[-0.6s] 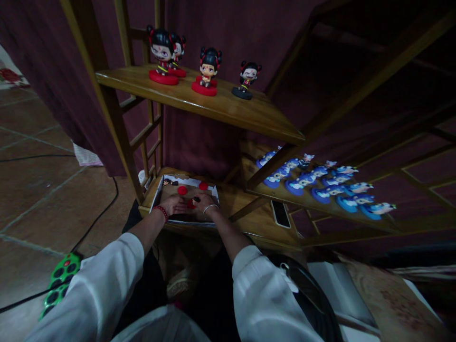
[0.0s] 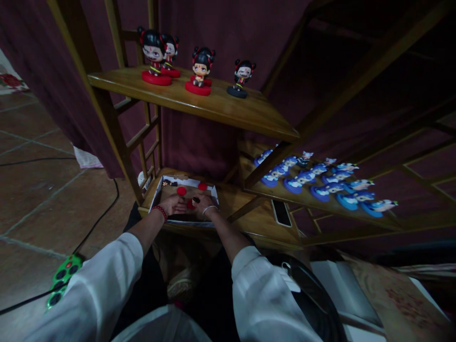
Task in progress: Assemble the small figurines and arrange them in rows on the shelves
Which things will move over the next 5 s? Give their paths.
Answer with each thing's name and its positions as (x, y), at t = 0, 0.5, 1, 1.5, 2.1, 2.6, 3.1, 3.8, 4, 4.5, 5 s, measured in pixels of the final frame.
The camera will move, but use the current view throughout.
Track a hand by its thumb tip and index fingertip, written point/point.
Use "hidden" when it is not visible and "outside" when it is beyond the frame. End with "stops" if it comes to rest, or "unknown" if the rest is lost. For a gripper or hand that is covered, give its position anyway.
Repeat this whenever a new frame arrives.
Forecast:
left hand: (185, 201)/(186, 201) (186, 201)/(186, 201) (187, 200)/(187, 201) (187, 199)/(187, 201) (186, 200)/(186, 201) (187, 199)/(186, 201) (186, 196)/(187, 201) (187, 201)/(187, 201) (187, 199)/(188, 202) (187, 198)/(187, 201) (188, 196)/(190, 192)
right hand: (193, 203)/(192, 200) (193, 202)/(193, 201) (194, 203)/(193, 200) (194, 203)/(193, 200) (193, 204)/(192, 200) (192, 205)/(190, 201) (192, 204)/(190, 201) (192, 204)/(190, 201) (192, 205)/(190, 202) (193, 200)/(192, 195) (193, 194)/(190, 189)

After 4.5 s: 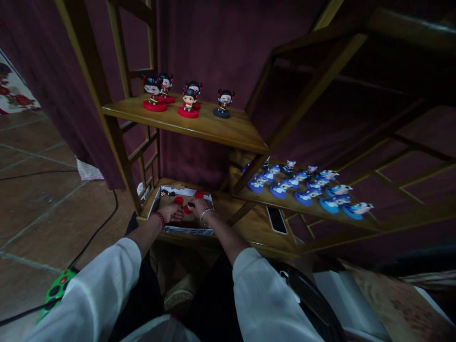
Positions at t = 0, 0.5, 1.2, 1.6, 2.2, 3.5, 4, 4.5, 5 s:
small child figurine in red bib on red base: (189, 207) (187, 201) (188, 198) (187, 194) (191, 191) (211, 147) (223, 122) (226, 109) (216, 109)
left hand: (184, 207)/(184, 209) (184, 204)/(186, 200) (184, 203)/(186, 200) (183, 200)/(186, 197) (184, 197)/(184, 192) (198, 160)/(194, 153) (205, 145)/(212, 132) (205, 140)/(217, 121) (181, 131)/(195, 127)
right hand: (189, 208)/(189, 203) (189, 202)/(186, 197) (189, 201)/(188, 191) (188, 205)/(186, 192) (190, 205)/(191, 185) (209, 169)/(215, 143) (221, 144)/(228, 119) (223, 124)/(229, 105) (210, 115)/(220, 100)

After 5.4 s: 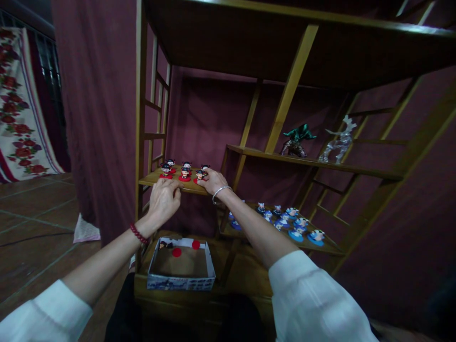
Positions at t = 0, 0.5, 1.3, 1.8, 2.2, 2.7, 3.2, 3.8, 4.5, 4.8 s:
frowning black-haired figurine on red base: (166, 173) (166, 173) (167, 171) (165, 168) (167, 170) (167, 164) (174, 162) (173, 159) stops
black-haired figurine in dark vest on red base: (171, 166) (171, 166) (171, 166) (171, 166) (171, 166) (171, 166) (171, 166) (171, 166) (176, 156) hidden
left hand: (178, 189)/(184, 187) (192, 187)/(195, 186) (171, 180)/(175, 175) (170, 172)/(165, 159) (166, 171)/(164, 160) (167, 164)/(167, 155) (176, 161)/(175, 153) (173, 158)/(174, 150) (169, 158)/(170, 150) (168, 159)/(170, 151)
right hand: (196, 181)/(201, 172) (199, 181)/(204, 174) (201, 179)/(206, 171) (212, 175)/(211, 166) (212, 174)/(211, 165) (210, 164)/(208, 155) (205, 154)/(201, 148) (196, 160)/(190, 154) (177, 164)/(171, 157) (175, 164)/(170, 161)

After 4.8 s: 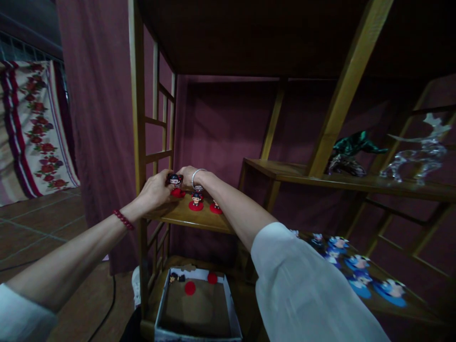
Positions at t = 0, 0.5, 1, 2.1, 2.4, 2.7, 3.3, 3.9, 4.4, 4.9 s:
frowning black-haired figurine on red base: (176, 185) (175, 184) (175, 185) (174, 195) stops
left hand: (174, 185)/(175, 174) (175, 185)/(175, 175) (175, 187)/(176, 177) (176, 198)/(175, 184) stops
right hand: (182, 190)/(177, 185) (181, 189)/(175, 184) (181, 190)/(173, 183) (201, 194)/(195, 188) (199, 193)/(195, 188) (199, 193)/(194, 186) (196, 192)/(192, 186) (194, 193)/(190, 185) (212, 192)/(205, 182) (223, 197)/(215, 190)

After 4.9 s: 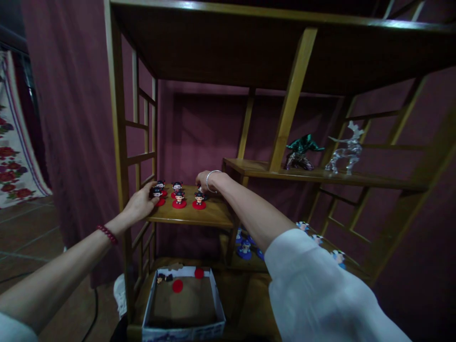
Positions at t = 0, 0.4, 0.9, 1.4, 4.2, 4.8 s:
frowning black-haired figurine on red base: (157, 196) (170, 180) (182, 178) (183, 178) hidden (209, 194)
left hand: (159, 197)/(157, 182) (173, 181)/(172, 168) (184, 181)/(183, 169) (183, 180)/(183, 168) (163, 192)/(166, 190) (153, 210)/(164, 207)

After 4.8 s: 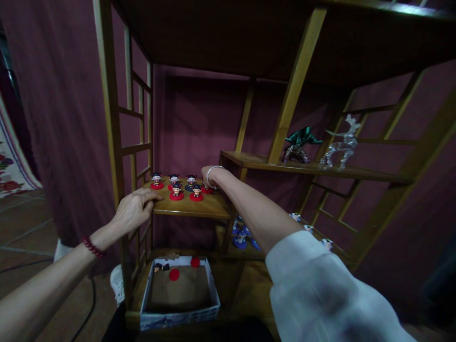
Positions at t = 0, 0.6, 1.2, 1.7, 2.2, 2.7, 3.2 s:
left hand: (151, 202)/(161, 199) (152, 201)/(161, 199) (152, 201)/(161, 199) (151, 201)/(161, 200) (148, 211)/(159, 205) (164, 196)/(165, 186) (182, 195)/(178, 186)
right hand: (211, 187)/(209, 185) (211, 187)/(211, 186) (209, 189)/(212, 185) (210, 187)/(207, 181) (198, 183)/(193, 179) (207, 202)/(197, 194) (206, 210)/(196, 204)

